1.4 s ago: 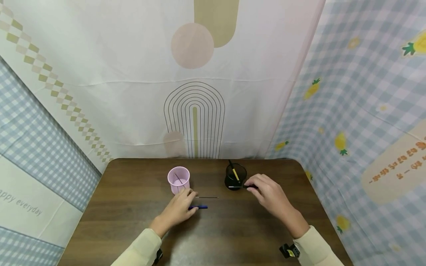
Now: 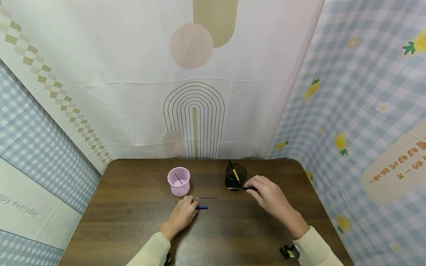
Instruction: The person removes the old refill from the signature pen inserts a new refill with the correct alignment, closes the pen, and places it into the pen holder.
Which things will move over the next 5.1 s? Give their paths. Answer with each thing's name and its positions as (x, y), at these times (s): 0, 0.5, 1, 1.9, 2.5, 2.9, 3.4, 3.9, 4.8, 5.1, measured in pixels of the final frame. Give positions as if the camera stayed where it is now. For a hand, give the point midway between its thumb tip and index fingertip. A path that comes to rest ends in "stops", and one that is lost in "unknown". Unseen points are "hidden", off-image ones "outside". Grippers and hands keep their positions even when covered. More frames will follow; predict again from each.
blue pen barrel: (200, 208) (201, 208) (200, 201) (201, 189) (204, 184) (209, 181) (213, 182) (217, 182) (224, 183) (226, 183)
left hand: (199, 209) (198, 207) (197, 201) (196, 188) (198, 183) (203, 181) (206, 181) (211, 182) (217, 184) (218, 184)
right hand: (247, 190) (247, 190) (247, 189) (248, 187) (246, 186) (244, 184) (242, 183) (241, 183) (239, 184) (238, 184)

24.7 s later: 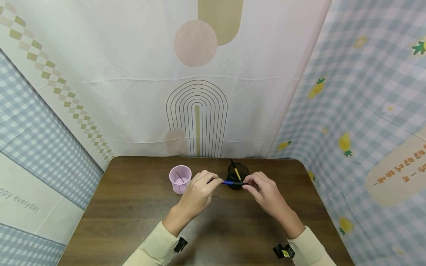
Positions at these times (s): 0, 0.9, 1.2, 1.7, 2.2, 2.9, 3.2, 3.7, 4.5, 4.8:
black pen section with refill: (240, 184) (240, 182) (239, 182) (239, 181) (241, 176) (255, 167) (257, 169) (254, 169) hidden hidden
blue pen barrel: (224, 183) (225, 182) (226, 182) (226, 181) (227, 178) (239, 169) (245, 169) (243, 172) (241, 174) (239, 173)
left hand: (220, 180) (223, 181) (223, 182) (224, 181) (222, 179) (201, 180) (190, 182) (175, 184) (169, 191) (169, 193)
right hand: (245, 185) (239, 184) (238, 183) (238, 182) (241, 177) (255, 166) (259, 168) (257, 168) (246, 167) (245, 167)

